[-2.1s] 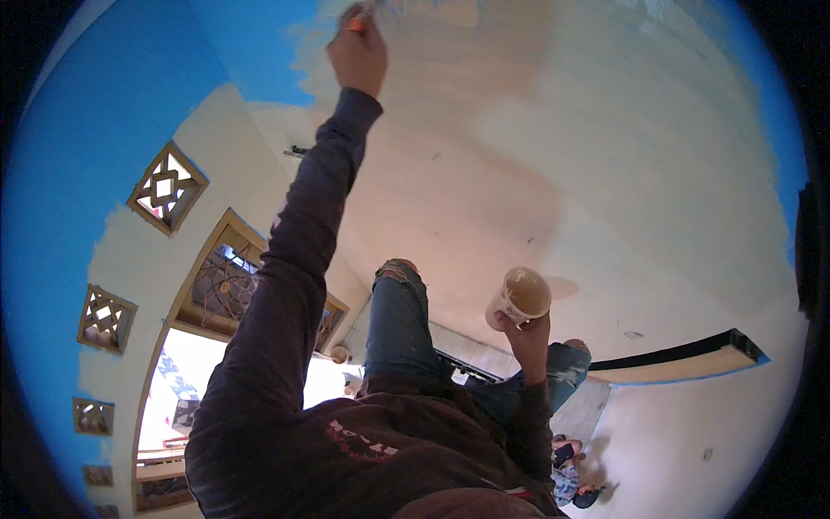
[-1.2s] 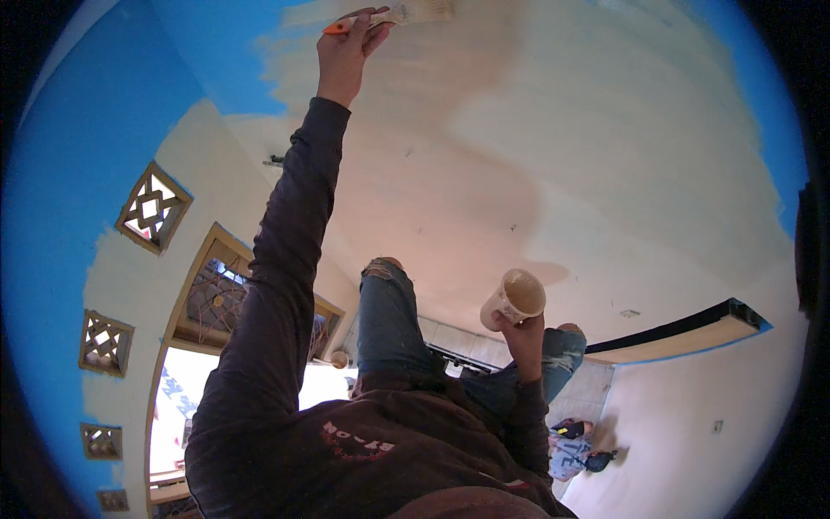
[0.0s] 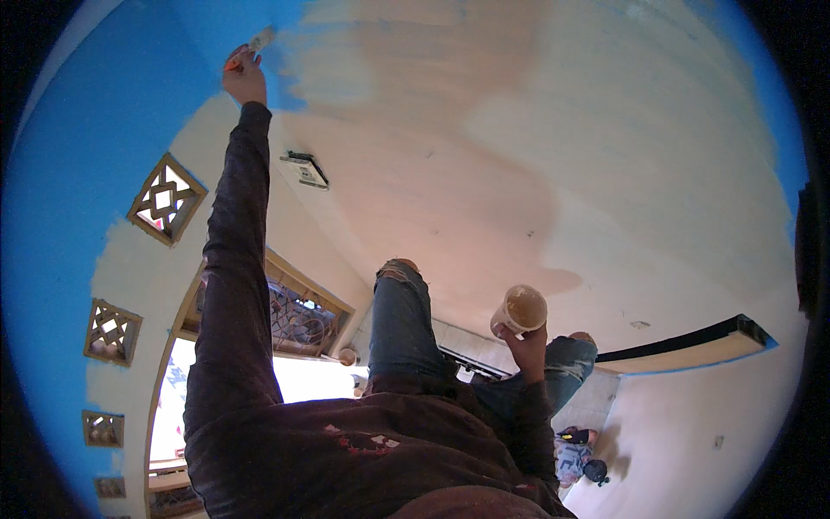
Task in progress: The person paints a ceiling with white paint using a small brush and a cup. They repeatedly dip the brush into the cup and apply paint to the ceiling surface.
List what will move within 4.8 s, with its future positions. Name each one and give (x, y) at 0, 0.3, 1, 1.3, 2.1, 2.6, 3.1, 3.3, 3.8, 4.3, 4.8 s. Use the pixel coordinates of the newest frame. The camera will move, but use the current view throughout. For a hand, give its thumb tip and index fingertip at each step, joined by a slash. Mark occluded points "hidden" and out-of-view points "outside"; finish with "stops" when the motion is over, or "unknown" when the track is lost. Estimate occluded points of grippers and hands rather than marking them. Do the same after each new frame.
paintbrush with orange handle tip: (255, 47) (314, 24) (439, 27) (422, 17) (269, 47) (361, 7) (367, 5) (308, 17) (300, 31) (293, 44) (394, 35)
left hand: (246, 51)/(247, 48) (319, 29)/(316, 22) (433, 30)/(436, 18) (399, 16)/(409, 9) (250, 53)/(254, 47) (338, 9)/(351, 0) (350, 6)/outside (302, 23)/(312, 14) (255, 40)/(259, 42) (294, 32)/(294, 26) (399, 35)/(388, 19)

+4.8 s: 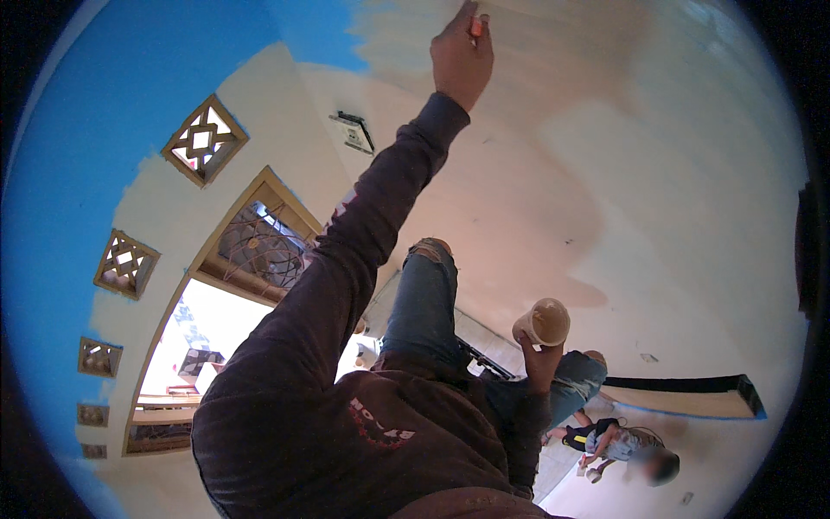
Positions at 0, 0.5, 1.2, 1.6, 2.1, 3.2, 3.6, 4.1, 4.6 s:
paintbrush with orange handle tip: (479, 19) (542, 27) (372, 9) (313, 18) (430, 6) (372, 12) (319, 17) (433, 17) (475, 27)
left hand: (484, 20)/(474, 2) (537, 35)/(541, 24) (368, 8)/(373, 2) (308, 15)/(311, 11) (430, 11)/outside (368, 11)/(374, 6) (313, 17)/(318, 11) (436, 23)/(431, 10) (462, 31)/(467, 18)

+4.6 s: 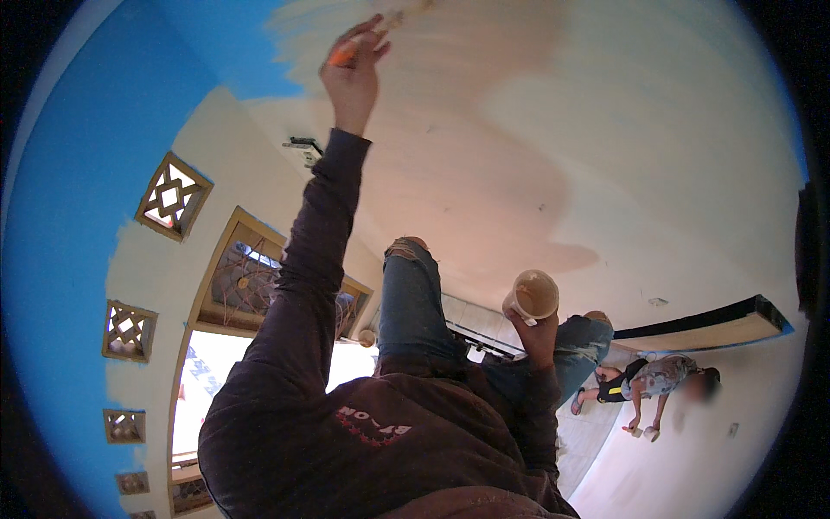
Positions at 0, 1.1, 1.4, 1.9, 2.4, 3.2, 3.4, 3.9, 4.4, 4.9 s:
paintbrush with orange handle tip: (381, 29) (313, 30) (305, 40) (303, 34) (335, 19) (269, 37) (254, 44) (269, 40) (352, 10) (504, 7)
left hand: (370, 37)/(372, 22) (282, 43)/(290, 33) (273, 46)/(286, 40) (279, 41)/(287, 33) (305, 26)/(312, 20) (252, 45)/(253, 44) (236, 51)/(236, 52) (270, 39)/(261, 42) (360, 9)/outside (514, 6)/outside

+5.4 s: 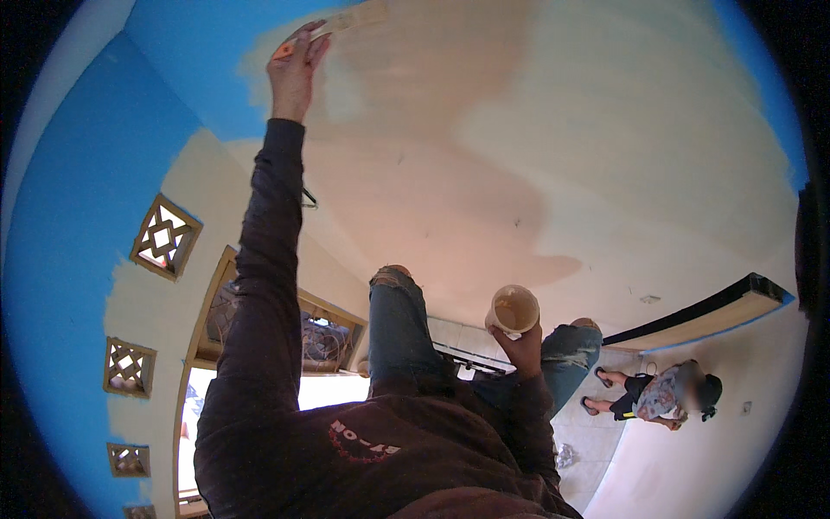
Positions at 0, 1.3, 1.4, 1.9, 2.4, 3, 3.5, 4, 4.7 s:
paintbrush with orange handle tip: (329, 27) outside outside (268, 1) (208, 77) (330, 42) (290, 48) (233, 82) (333, 75)
left hand: (304, 35)/(312, 26) outside outside (241, 12)/(252, 5) (206, 74)/(207, 73) (332, 36)/(324, 26) (275, 57)/(281, 48) (224, 92)/(227, 85) (342, 78)/(332, 68)

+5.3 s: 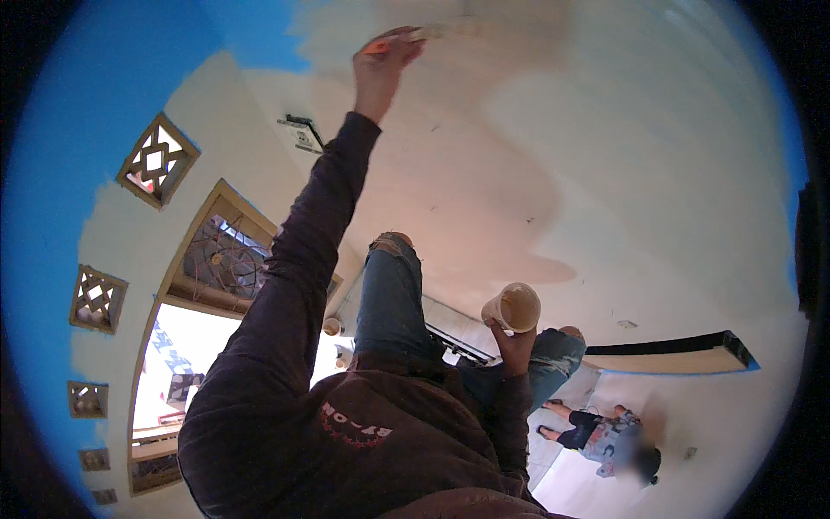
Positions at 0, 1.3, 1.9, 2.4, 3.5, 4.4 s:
paintbrush with orange handle tip: (418, 35) (505, 287) (508, 297) (499, 281) (480, 276) (463, 256)
white plastic paint cup: (514, 310) (503, 300) (507, 303) (507, 300) (504, 301) (495, 277)
left hand: (406, 40)/(413, 31) (510, 293)/(507, 283) (513, 303)/(510, 296) (501, 281)/(498, 274) (465, 258)/(469, 262) (444, 238)/(452, 242)
right hand: (490, 319)/(517, 299) (480, 306)/(511, 281) (482, 309)/(514, 284) (484, 308)/(517, 284) (479, 308)/(511, 284) (471, 293)/(501, 259)

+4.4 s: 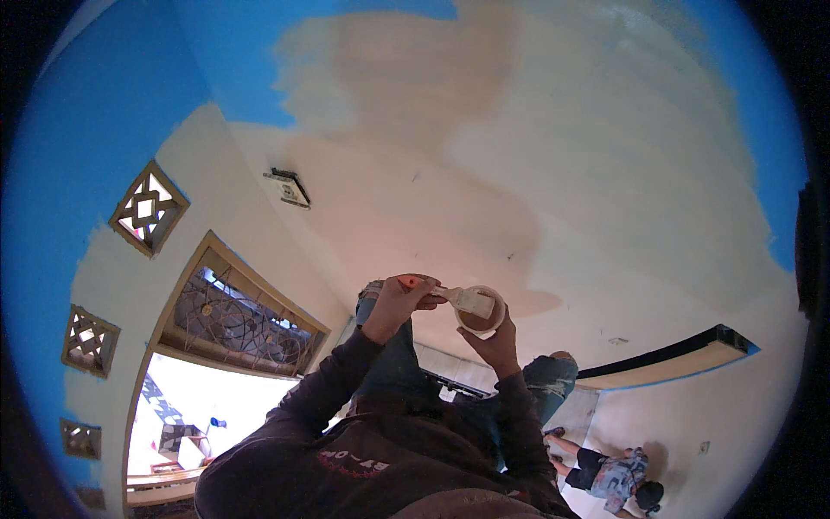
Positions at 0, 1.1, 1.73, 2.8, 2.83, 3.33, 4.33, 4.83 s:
paintbrush with orange handle tip: (449, 295) (430, 273) (426, 272) (427, 274) (428, 274) (430, 267) (401, 108) (387, 16)
white plastic paint cup: (481, 311) (473, 290) (472, 287) (469, 287) (469, 287) (470, 288) (470, 172) (462, 164)
left hand: (430, 280)/(437, 282) (403, 260)/(415, 264) (397, 261)/(411, 263) (396, 262)/(411, 264) (397, 262)/(412, 264) (396, 257)/(410, 260) (355, 113)/(372, 112) (352, 23)/(367, 21)
right hand: (460, 329)/(486, 294) (452, 310)/(479, 273) (452, 308)/(478, 272) (449, 308)/(475, 271) (449, 309)/(475, 271) (450, 310)/(478, 270) (445, 196)/(476, 161) (437, 186)/(470, 152)

